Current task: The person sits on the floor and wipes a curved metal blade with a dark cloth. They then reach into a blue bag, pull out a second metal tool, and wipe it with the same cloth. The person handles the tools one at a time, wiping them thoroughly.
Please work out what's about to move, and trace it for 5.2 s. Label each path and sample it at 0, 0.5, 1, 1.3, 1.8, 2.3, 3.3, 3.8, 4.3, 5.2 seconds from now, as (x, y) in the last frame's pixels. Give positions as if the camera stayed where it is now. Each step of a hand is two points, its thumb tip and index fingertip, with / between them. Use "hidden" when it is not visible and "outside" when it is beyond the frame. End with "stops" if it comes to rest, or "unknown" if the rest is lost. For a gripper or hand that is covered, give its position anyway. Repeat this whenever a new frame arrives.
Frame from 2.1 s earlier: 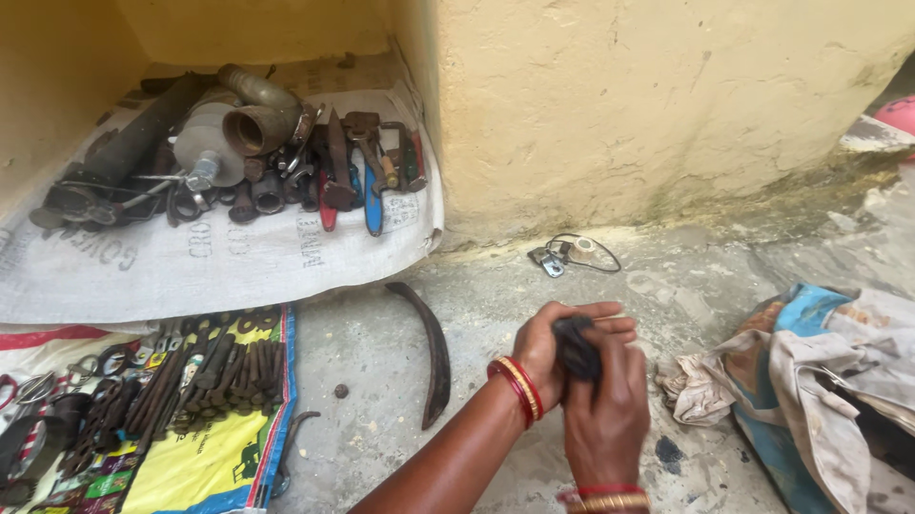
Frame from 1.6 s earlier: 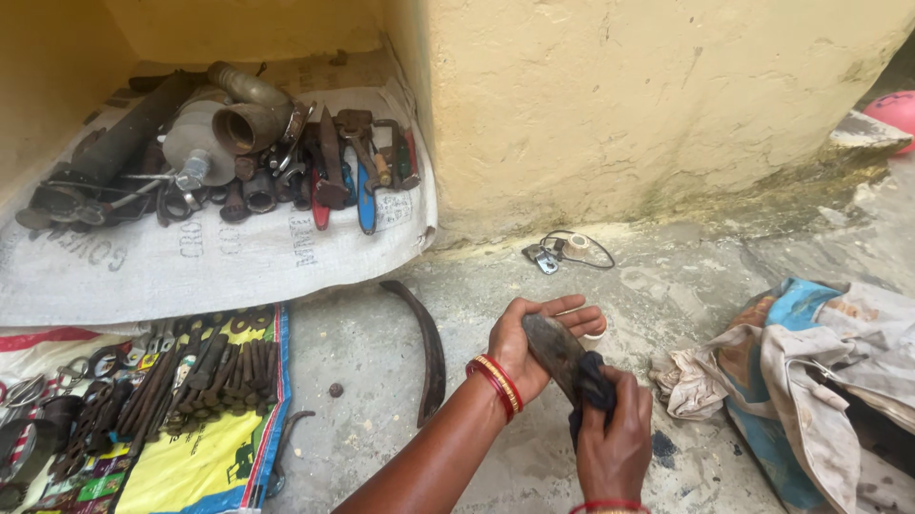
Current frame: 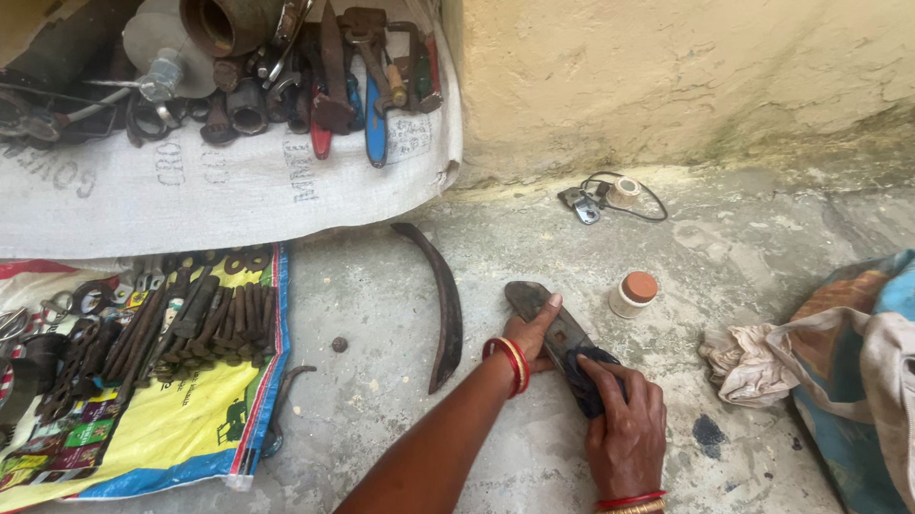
flat metal blade with two holes: (565, 340) (559, 347) (564, 353) (544, 330) (559, 350) (556, 363) (557, 362) (535, 331) (529, 319) (554, 339)
dark cloth: (592, 378) (584, 403) (610, 449) (555, 356) (606, 431) (656, 399) (581, 365) (547, 357) (546, 336) (585, 378)
left hand: (555, 298)/(539, 318) (547, 306)/(540, 315) (548, 304)/(540, 318) (545, 302)/(527, 320) (545, 304)/(539, 316) (541, 309)/(532, 323) (540, 312)/(530, 333) (543, 308)/(530, 327) (544, 313)/(531, 319) (540, 304)/(534, 324)
right hand: (609, 424)/(586, 357) (604, 439)/(578, 382) (639, 489)/(595, 431) (569, 374)/(553, 345) (616, 459)/(594, 405) (687, 350)/(691, 341) (640, 381)/(667, 356) (577, 380)/(570, 344) (539, 385)/(549, 338) (582, 412)/(580, 376)

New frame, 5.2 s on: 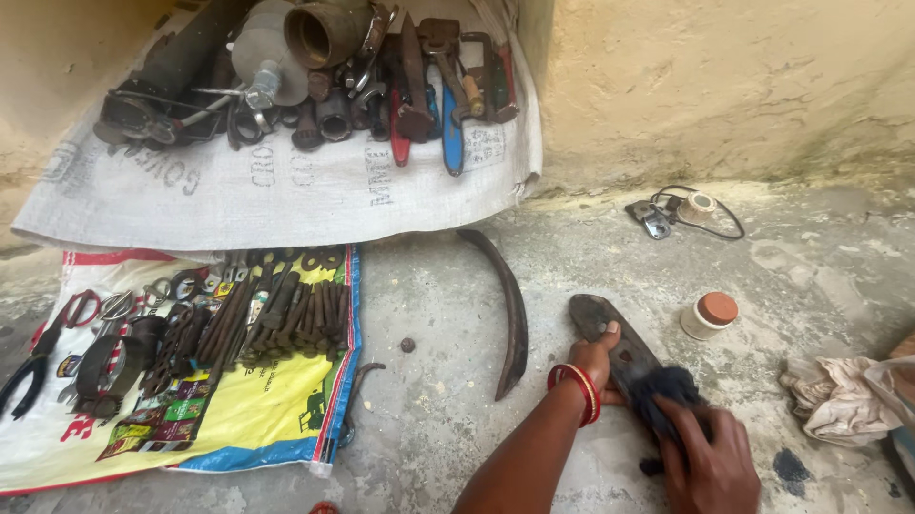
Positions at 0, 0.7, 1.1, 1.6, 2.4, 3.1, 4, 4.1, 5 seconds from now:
flat metal blade with two holes: (626, 360) (630, 373) (623, 358) (629, 358) (637, 388) (700, 403) (700, 433) (707, 437) (714, 446)
dark cloth: (668, 403) (684, 440) (653, 382) (667, 400) (761, 453) (741, 415) (744, 404) (737, 407) (746, 428)
left hand: (614, 322)/(602, 342) (611, 323)/(608, 340) (615, 321)/(621, 340) (617, 320)/(629, 345) (638, 372)/(615, 353) (700, 405)/(684, 367) (696, 395)/(683, 404) (698, 400)/(685, 405) (711, 403)/(696, 413)
right hand: (663, 438)/(663, 401) (685, 466)/(677, 426) (662, 426)/(645, 388) (679, 433)/(664, 396) (778, 447)/(798, 423) (753, 421)/(748, 377) (734, 420)/(742, 396) (733, 427)/(741, 401) (752, 422)/(771, 406)

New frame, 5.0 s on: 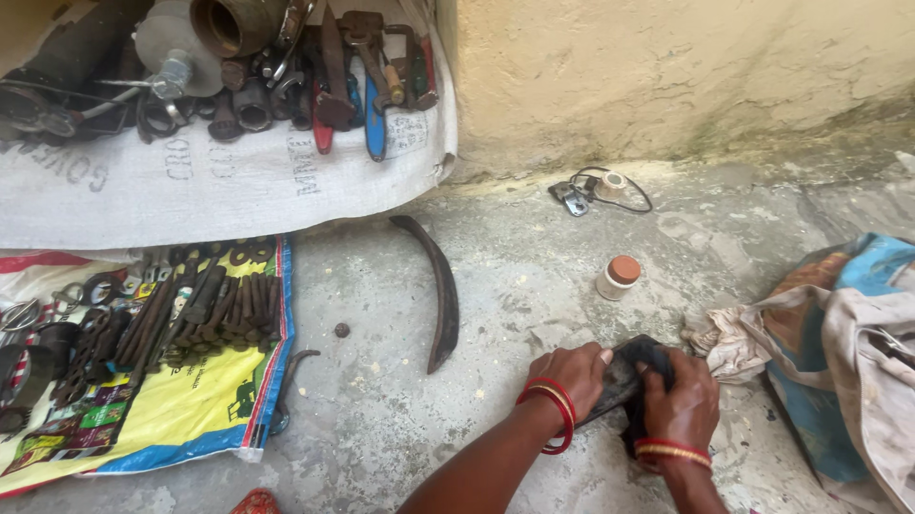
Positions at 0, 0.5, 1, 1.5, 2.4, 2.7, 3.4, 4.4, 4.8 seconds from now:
flat metal blade with two holes: (612, 388) (611, 386) (610, 379) (617, 367) (605, 377) (609, 374) (613, 385) (618, 400) (614, 393)
dark cloth: (643, 374) (628, 383) (637, 360) (651, 374) (626, 361) (635, 364) (625, 388) (645, 413) (602, 422)
left hand: (607, 350)/(599, 363) (603, 347)/(593, 367) (598, 345)/(589, 361) (596, 344)/(584, 363) (598, 337)/(584, 364) (598, 338)/(586, 359) (606, 341)/(590, 373) (616, 349)/(598, 386) (607, 343)/(594, 386)
right hand: (647, 368)/(662, 353) (621, 395)/(629, 369) (636, 361)/(648, 346) (647, 340)/(658, 332) (629, 369)/(638, 345) (640, 354)/(652, 335) (620, 396)/(630, 374) (651, 401)/(667, 384) (605, 432)/(607, 404)

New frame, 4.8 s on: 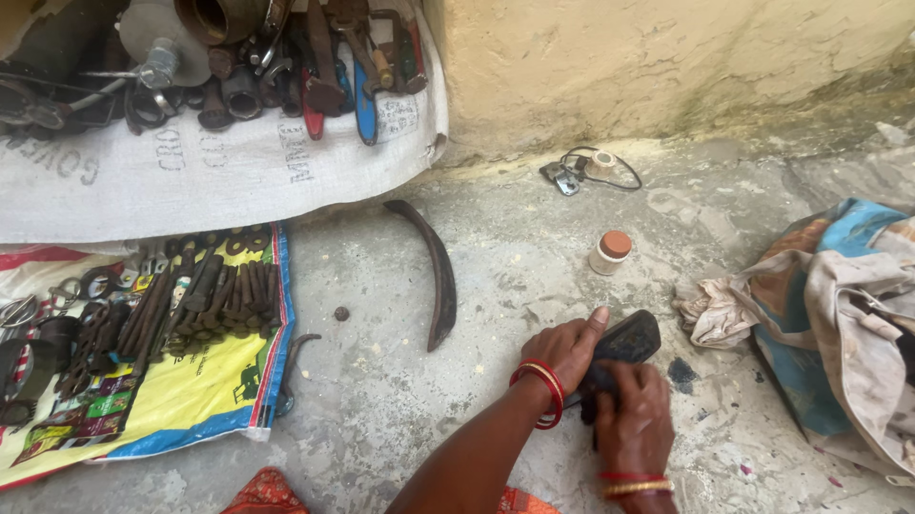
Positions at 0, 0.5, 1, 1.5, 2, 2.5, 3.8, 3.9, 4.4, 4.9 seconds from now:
flat metal blade with two holes: (609, 357) (604, 359) (602, 358) (600, 357) (595, 352) (600, 329) (599, 345) (599, 343) (602, 347) (600, 354)
dark cloth: (599, 385) (613, 373) (619, 369) (621, 371) (633, 353) (637, 338) (634, 341) (630, 348) (625, 346) (621, 345)
left hand: (602, 309)/(591, 353) (602, 308)/(591, 347) (601, 306)/(587, 350) (602, 307)/(586, 347) (594, 305)/(579, 347) (616, 341)/(574, 335) (615, 369)/(575, 338) (612, 348)/(578, 335) (608, 333)/(578, 346) (606, 332)/(578, 344)
right hand: (602, 395)/(603, 369) (613, 384)/(617, 360) (623, 368)/(631, 345) (623, 364)/(633, 346) (642, 333)/(658, 311) (643, 310)/(652, 294) (637, 333)/(650, 313) (629, 339)/(642, 317) (623, 349)/(635, 325) (617, 350)/(629, 329)

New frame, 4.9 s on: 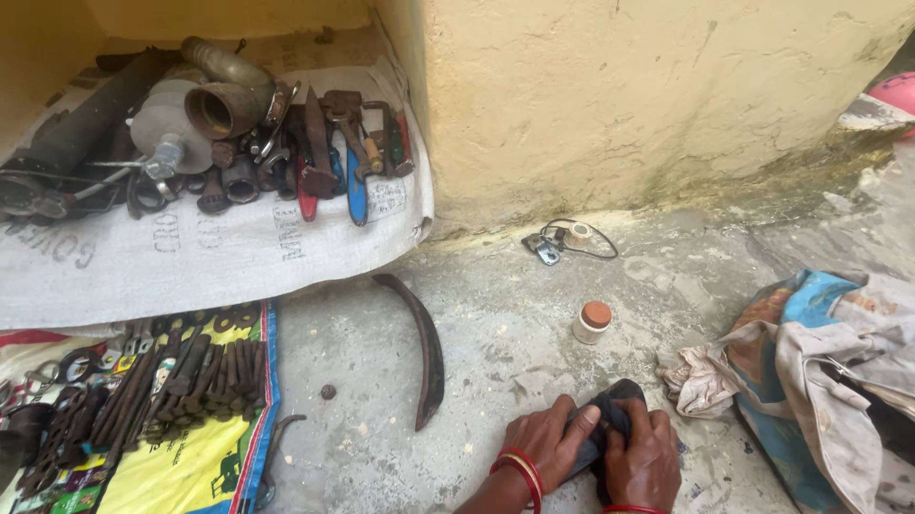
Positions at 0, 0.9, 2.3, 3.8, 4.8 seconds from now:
flat metal blade with two holes: (590, 433) (613, 442) (604, 433) (610, 403) (610, 399)
dark cloth: (612, 420) (641, 482) (656, 466) (553, 431) (547, 424)
left hand: (595, 410)/(568, 421) (588, 465)/(595, 442) (583, 476)/(553, 442) (483, 380)/(551, 389) (488, 381)/(549, 384)
right hand: (608, 424)/(618, 402) (656, 441)/(661, 435) (668, 441)/(683, 433) (539, 436)/(549, 416) (542, 421)/(550, 402)

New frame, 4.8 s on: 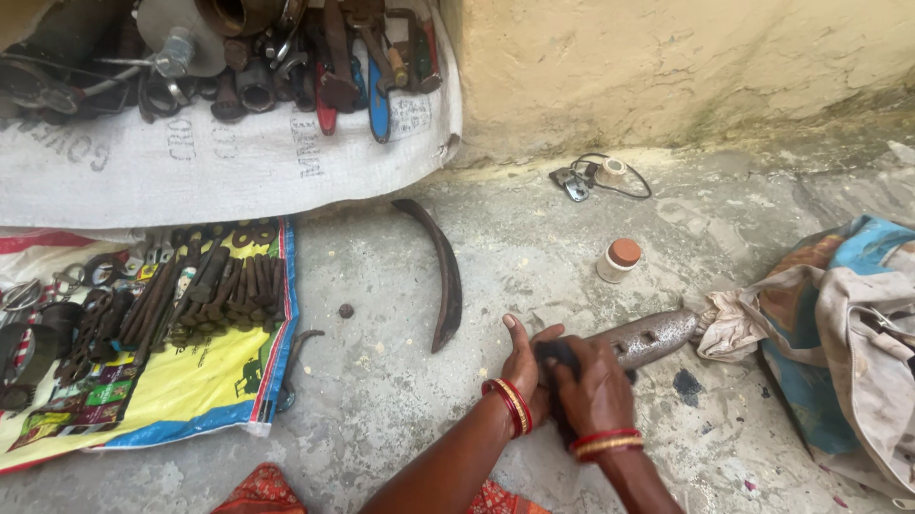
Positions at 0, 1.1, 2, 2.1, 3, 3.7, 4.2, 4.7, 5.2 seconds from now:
flat metal blade with two holes: (629, 344) (610, 353) (606, 350) (610, 348) (599, 354) (615, 345) (618, 346) (608, 350) (619, 342)
dark cloth: (562, 364) (686, 412) (620, 347) (620, 348) (651, 353) (592, 360) (609, 360) (627, 350) (588, 387)
right hand: (557, 360)/(567, 342) (744, 376)/(726, 364) (611, 379)/(623, 366) (646, 365)/(652, 358) (657, 291)/(655, 297) (575, 370)/(558, 336) (589, 355)/(579, 337) (643, 348)/(624, 318) (569, 379)/(562, 350)

